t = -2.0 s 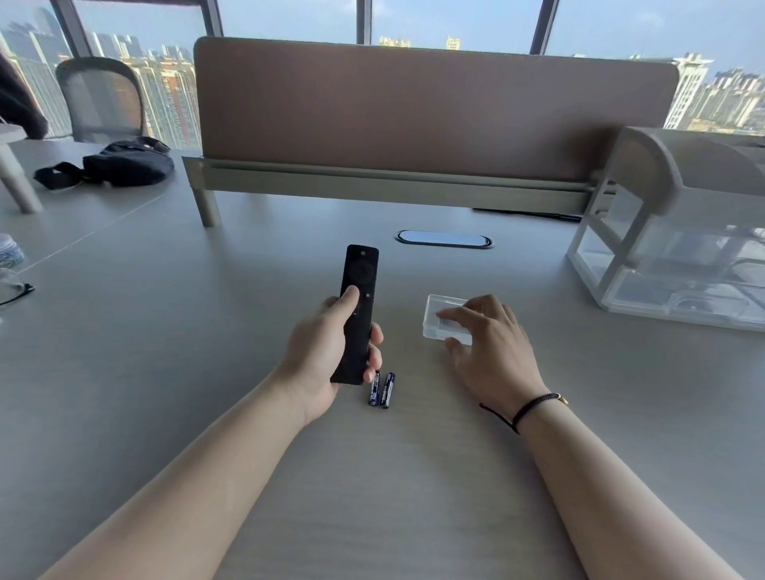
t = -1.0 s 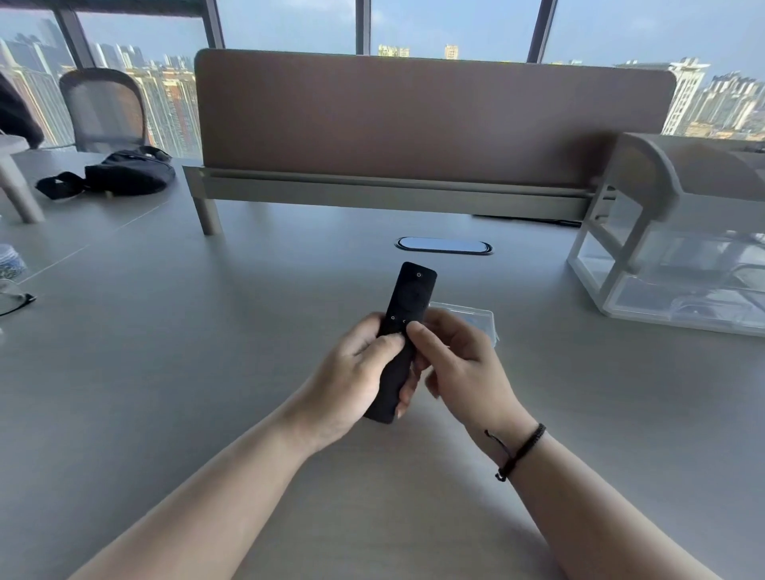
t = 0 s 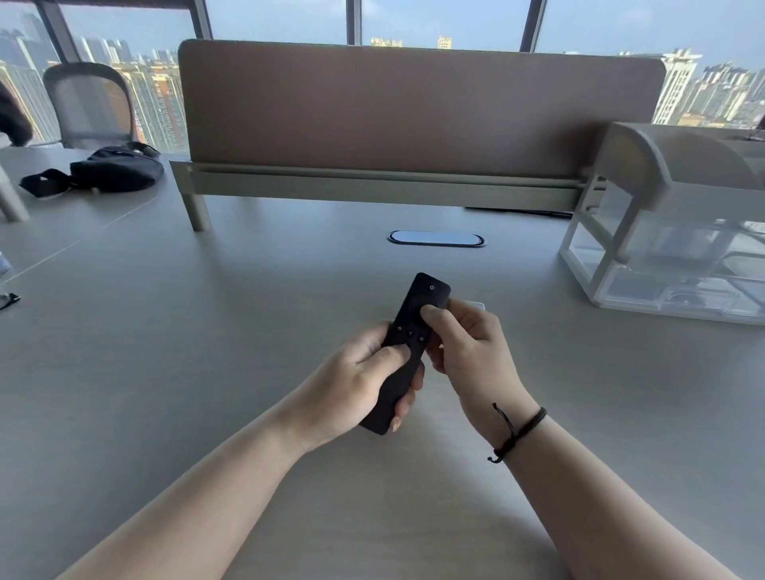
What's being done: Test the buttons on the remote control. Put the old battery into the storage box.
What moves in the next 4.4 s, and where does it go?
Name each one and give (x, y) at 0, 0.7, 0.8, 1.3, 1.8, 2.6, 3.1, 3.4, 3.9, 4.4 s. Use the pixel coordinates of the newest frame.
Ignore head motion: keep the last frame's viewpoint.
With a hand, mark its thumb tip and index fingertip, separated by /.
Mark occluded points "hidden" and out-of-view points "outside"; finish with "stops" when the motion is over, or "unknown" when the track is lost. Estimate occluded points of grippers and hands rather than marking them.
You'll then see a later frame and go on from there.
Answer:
black remote control: (405, 353) (405, 354) (407, 355) (406, 354) (392, 338) (386, 337) (377, 333) (370, 328) (298, 331) (301, 342)
pair of black batteries: (373, 397) (373, 397) (373, 397) (373, 397) (373, 397) (373, 397) (373, 397) (373, 397) (369, 392) (379, 363)
left hand: (408, 349)/(419, 357) (403, 348)/(415, 355) (405, 349)/(419, 356) (405, 343)/(413, 356) (392, 344)/(412, 330) (384, 346)/(412, 326) (379, 328)/(399, 327) (367, 321)/(379, 325) (309, 314)/(306, 339) (341, 296)/(329, 298)
right hand: (425, 306)/(428, 336) (419, 300)/(419, 338) (421, 302)/(422, 339) (418, 307)/(421, 338) (413, 323)/(398, 319) (412, 322)/(402, 316) (411, 325)/(400, 317) (406, 329)/(397, 319) (349, 417)/(361, 369) (359, 382)/(369, 344)

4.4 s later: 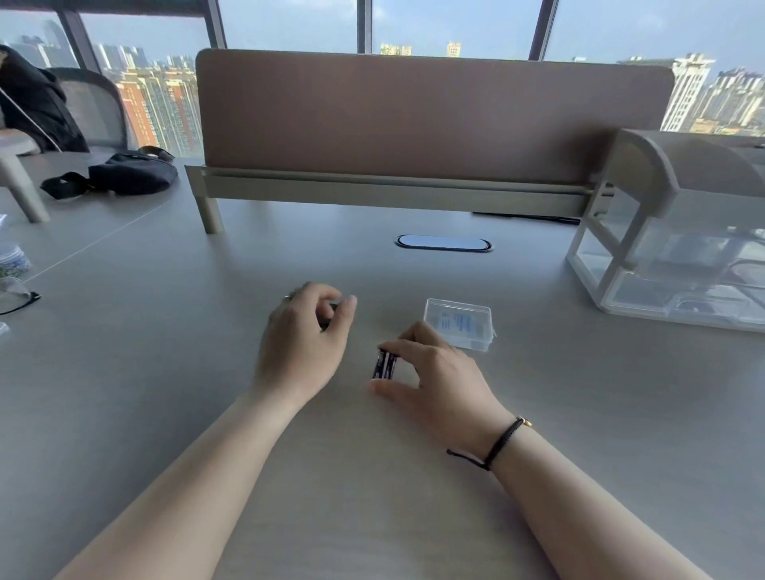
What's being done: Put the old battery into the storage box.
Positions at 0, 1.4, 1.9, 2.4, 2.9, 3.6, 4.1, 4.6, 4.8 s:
pair of black batteries: (385, 365) hidden hidden (369, 355) (360, 338) (415, 401) (440, 374) (446, 378) (419, 357)
small clear plastic box: (459, 325) (394, 338) (387, 345) (434, 350) (432, 368) (410, 376) (434, 349) (424, 366) (418, 356)
left hand: (348, 298)/(337, 301) (395, 316)/(373, 337) (393, 322)/(356, 343) (428, 366)/(431, 355) (398, 335)/(377, 325) (391, 359)/(406, 351) (391, 324)/(378, 316) (426, 416)/(401, 343) (422, 392)/(394, 333)
right hand: (365, 383)/(376, 346) (394, 332)/(388, 327) (397, 329)/(384, 337) (457, 284)/(434, 315) (438, 298)/(434, 332) (413, 308)/(413, 341) (456, 289)/(436, 319) (436, 293)/(421, 319) (430, 300)/(421, 322)

